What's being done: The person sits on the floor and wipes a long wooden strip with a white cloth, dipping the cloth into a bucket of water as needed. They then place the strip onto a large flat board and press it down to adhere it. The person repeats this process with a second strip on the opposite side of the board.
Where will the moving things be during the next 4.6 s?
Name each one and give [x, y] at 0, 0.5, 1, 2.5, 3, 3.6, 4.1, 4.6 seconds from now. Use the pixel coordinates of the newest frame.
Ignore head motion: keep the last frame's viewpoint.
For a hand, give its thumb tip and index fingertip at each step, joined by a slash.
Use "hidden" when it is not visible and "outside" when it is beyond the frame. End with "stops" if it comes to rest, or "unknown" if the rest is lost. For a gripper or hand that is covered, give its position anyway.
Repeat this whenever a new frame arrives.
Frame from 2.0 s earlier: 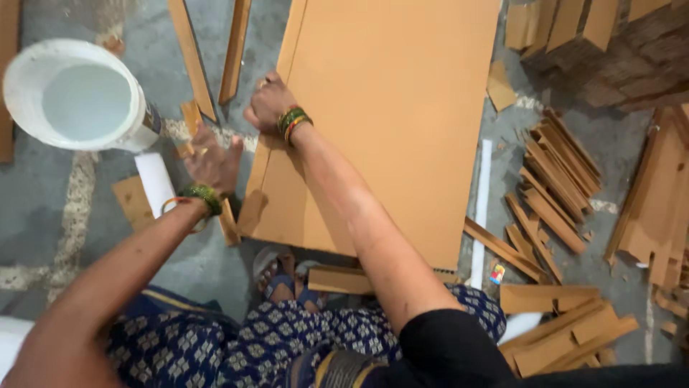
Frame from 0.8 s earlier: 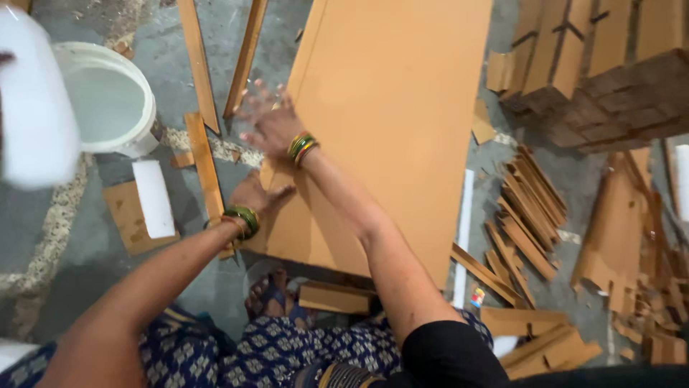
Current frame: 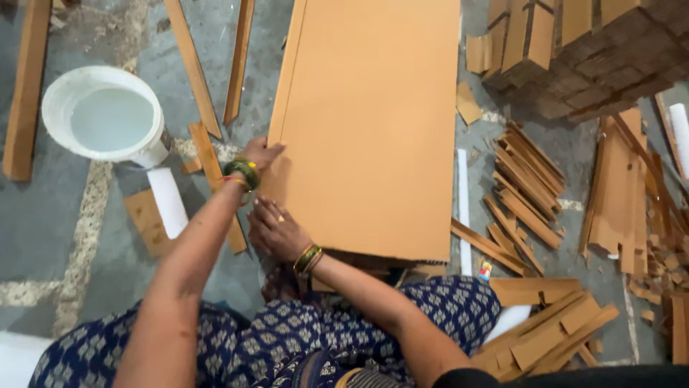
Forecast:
long brown cardboard edge strip: [239, 59] [239, 59] [242, 28] [438, 119] [559, 180] [498, 177] [474, 165] [470, 171]
left hand: [284, 148]/[279, 148] [293, 144]/[271, 119] [248, 110]/[224, 92] [350, 108]/[386, 141] [273, 121]/[274, 114] [269, 146]/[270, 140] [246, 147]/[245, 139] [245, 149]/[246, 145]
right hand: [253, 236]/[248, 212] [252, 241]/[247, 219] [254, 241]/[248, 213] [405, 84]/[422, 65] [527, 165]/[540, 153] [464, 196]/[467, 185] [444, 182]/[448, 171] [442, 184]/[447, 173]

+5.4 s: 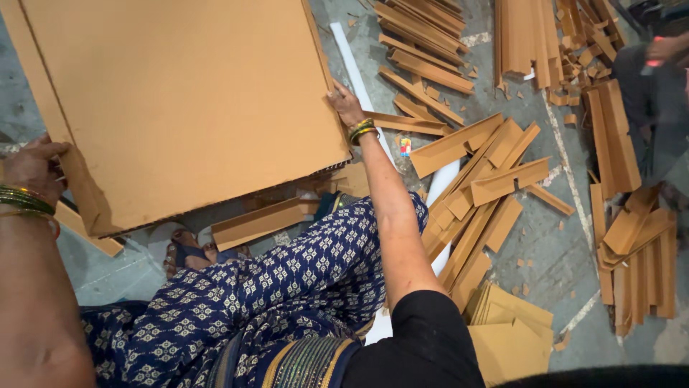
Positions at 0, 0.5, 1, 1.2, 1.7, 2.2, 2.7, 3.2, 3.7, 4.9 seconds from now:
long brown cardboard edge strip: [322, 59] [325, 55] [323, 42] [322, 32] [278, 28] [30, 35] [84, 47] [111, 16] [96, 30] outside
left hand: [65, 144]/[65, 131] [68, 144]/[68, 129] [70, 145]/[71, 130] [74, 145]/[75, 130] [16, 35]/[56, 45] outside/[14, 28] [13, 65]/[70, 56] outside/[46, 6] outside outside
right hand: [323, 89]/[327, 74] [330, 91]/[327, 79] [332, 91]/[330, 79] [334, 89]/[333, 77] [312, 97]/[321, 71] [237, 163]/[227, 135] [166, 111]/[179, 80] [188, 91]/[213, 85] [210, 114]/[229, 96] [247, 68]/[270, 29]

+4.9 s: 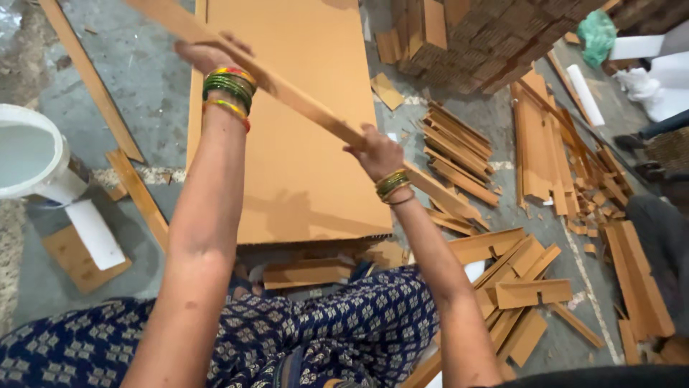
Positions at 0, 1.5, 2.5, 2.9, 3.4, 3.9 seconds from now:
long brown cardboard edge strip: [291, 97] [366, 7] [303, 63] stops
large flat cardboard board: [293, 121] [293, 121] [286, 119] [285, 123] [283, 122] [278, 114]
left hand: [179, 39]/[225, 38] [132, 87]/[170, 94] [203, 145]/[201, 148] [201, 127]/[190, 121] [190, 115]/[174, 98] [192, 134]/[182, 138]
right hand: [339, 148]/[360, 125] [363, 40]/[383, 43] [378, 177]/[384, 180] [377, 185]/[387, 182] [376, 188]/[385, 186] [331, 172]/[351, 151]

